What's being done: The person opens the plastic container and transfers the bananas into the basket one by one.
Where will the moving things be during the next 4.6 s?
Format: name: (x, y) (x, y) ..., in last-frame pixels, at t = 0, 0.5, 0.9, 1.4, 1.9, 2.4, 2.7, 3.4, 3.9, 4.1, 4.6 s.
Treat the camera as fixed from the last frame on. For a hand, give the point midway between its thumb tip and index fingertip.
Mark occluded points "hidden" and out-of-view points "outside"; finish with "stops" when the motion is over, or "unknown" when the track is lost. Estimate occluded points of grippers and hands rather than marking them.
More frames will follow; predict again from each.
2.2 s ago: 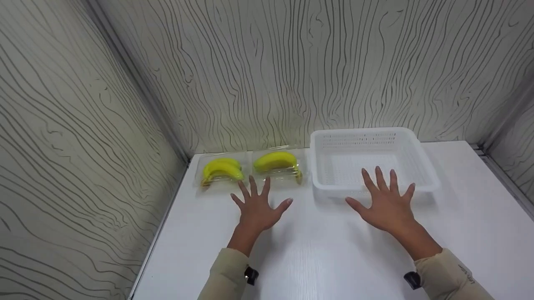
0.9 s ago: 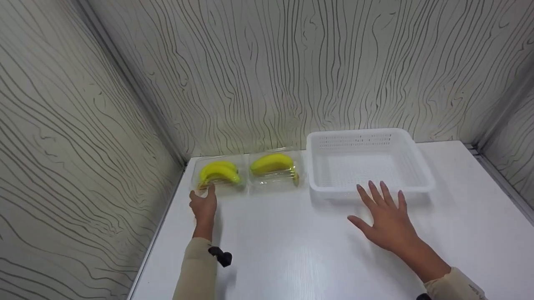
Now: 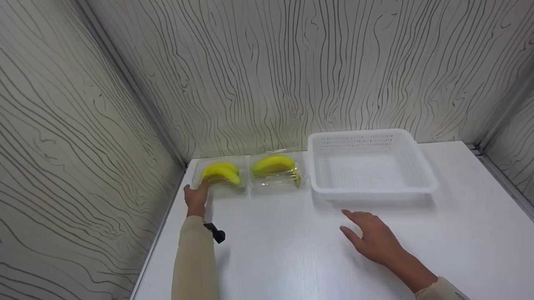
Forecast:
clear plastic clamshell container: (220, 177) (221, 178) (221, 186) (220, 198) (225, 215) (231, 220) (234, 221) (262, 223) (283, 224) (289, 226) (304, 230)
yellow banana bunch: (220, 172) (221, 174) (221, 181) (221, 192) (225, 209) (230, 213) (232, 213) (260, 217) (280, 217) (286, 218) (301, 222)
left hand: (202, 190) (202, 193) (200, 201) (198, 213) (203, 229) (214, 238) (216, 238) (244, 236) (263, 233) (269, 233) (283, 236)
right hand: (348, 227) (332, 220) (299, 212) (276, 210) (258, 215) (259, 214) (262, 214) (292, 218) (314, 221) (320, 222) (336, 225)

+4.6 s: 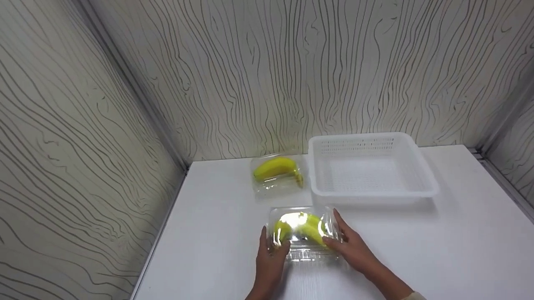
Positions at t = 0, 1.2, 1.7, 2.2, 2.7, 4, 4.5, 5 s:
clear plastic clamshell container: (304, 233) (318, 238) (319, 238) (319, 239) (319, 239) stops
yellow banana bunch: (301, 225) (316, 230) stops
left hand: (283, 239) (296, 247) (296, 248) (297, 253) (296, 250) stops
right hand: (336, 228) (352, 235) (353, 235) (354, 237) (349, 237) (317, 252) stops

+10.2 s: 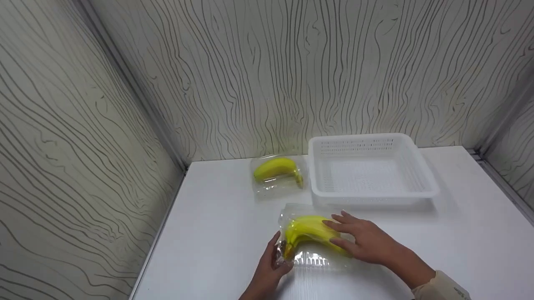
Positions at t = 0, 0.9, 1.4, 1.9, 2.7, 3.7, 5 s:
right hand: (334, 239) (342, 224) (348, 217) (349, 210) (355, 200) (363, 206) (322, 239)

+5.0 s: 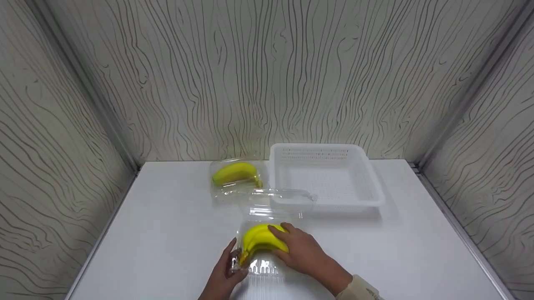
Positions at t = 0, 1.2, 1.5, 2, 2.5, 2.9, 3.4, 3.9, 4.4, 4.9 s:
yellow banana bunch: (267, 236) (268, 237) (267, 236) (267, 235) (267, 227) (275, 230) (292, 231) (309, 223) (333, 206) (344, 173)
right hand: (277, 245) (277, 246) (277, 246) (276, 244) (278, 236) (286, 239) (303, 241) (322, 233) (348, 216) (358, 185)

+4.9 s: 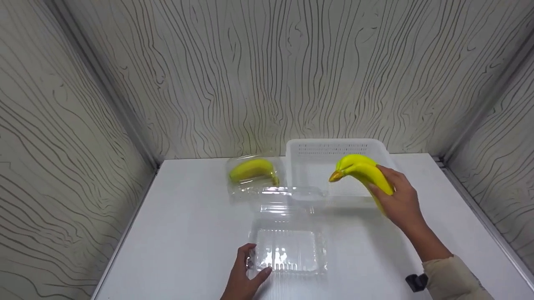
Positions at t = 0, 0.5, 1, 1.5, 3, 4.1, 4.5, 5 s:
yellow banana bunch: (364, 168) (363, 153) (360, 162) (354, 173) (348, 173) stops
right hand: (379, 181) (379, 166) (374, 171) (369, 178) (367, 182) (367, 183) (367, 183) (357, 171)

